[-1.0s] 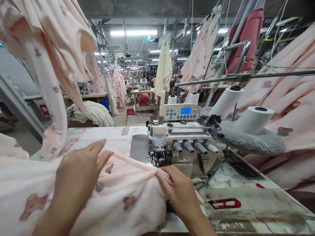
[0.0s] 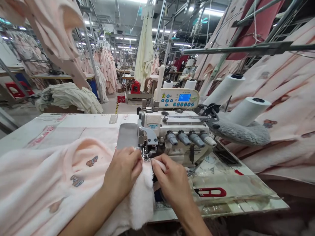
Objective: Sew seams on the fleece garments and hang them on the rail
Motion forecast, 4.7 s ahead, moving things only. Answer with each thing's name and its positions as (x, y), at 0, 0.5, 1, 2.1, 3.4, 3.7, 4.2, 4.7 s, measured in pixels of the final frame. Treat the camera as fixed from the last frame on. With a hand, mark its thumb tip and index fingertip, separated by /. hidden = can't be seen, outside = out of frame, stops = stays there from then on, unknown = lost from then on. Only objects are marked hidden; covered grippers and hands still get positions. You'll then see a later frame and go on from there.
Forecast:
pink bear-print fleece garment: (69, 187) (73, 189) (60, 196) (70, 190) (28, 223) (25, 218) (47, 197) (47, 185)
left hand: (139, 159)/(140, 166) (139, 158)/(140, 164) (138, 161)/(142, 160) (138, 173)/(151, 164) (141, 214)/(155, 199) (142, 172)/(142, 171) (135, 147)/(134, 145) (136, 131)/(134, 130)
right hand: (156, 161)/(154, 167) (157, 160)/(154, 163) (152, 179)/(152, 200) (156, 174)/(158, 165) (160, 211)/(156, 196) (160, 206)/(150, 206) (158, 198)/(151, 197) (156, 172)/(152, 169)

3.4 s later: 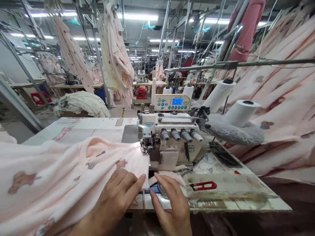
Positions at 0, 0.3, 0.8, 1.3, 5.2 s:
pink bear-print fleece garment: (64, 180) (61, 178) (70, 173) (69, 166) hidden
left hand: (137, 188)/(149, 178) (139, 159)/(140, 159) (136, 142)/(135, 141) (137, 130)/(136, 130) (111, 145)/(112, 125)
right hand: (153, 190)/(149, 177) (153, 185)/(144, 183) (153, 182)/(146, 179) (152, 162)/(148, 159) (145, 167)/(146, 163)

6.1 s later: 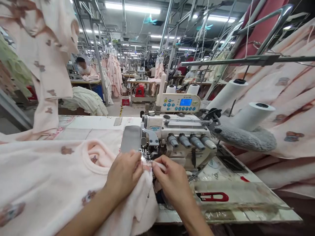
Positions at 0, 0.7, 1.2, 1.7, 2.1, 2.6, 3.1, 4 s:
pink bear-print fleece garment: (64, 184) (74, 183) (65, 188) (64, 191) (64, 193) (64, 192) (74, 184) (67, 195)
left hand: (138, 161)/(138, 168) (139, 161)/(138, 167) (139, 158)/(138, 163) (144, 179)/(149, 174) (142, 207)/(151, 206) (147, 175)/(152, 166) (147, 178)/(153, 164) (145, 210)/(153, 209)
right hand: (154, 163)/(152, 169) (157, 161)/(155, 164) (154, 181)/(156, 182) (152, 185)/(150, 184) (156, 187)/(152, 195) (154, 184)/(151, 170) (155, 185)/(153, 188) (156, 208)/(145, 212)

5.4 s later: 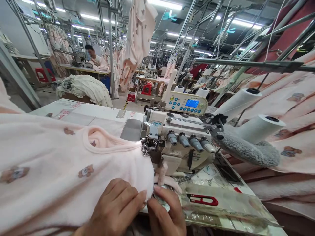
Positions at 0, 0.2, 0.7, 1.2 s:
pink bear-print fleece garment: (64, 167) (64, 168) (67, 159) (82, 149)
left hand: (137, 202)/(147, 197) (138, 196)/(145, 197) (138, 143)/(137, 142) (138, 131)/(138, 132)
right hand: (150, 197)/(146, 199) (148, 202)/(143, 202) (146, 202)/(138, 200) (152, 178)/(145, 173)

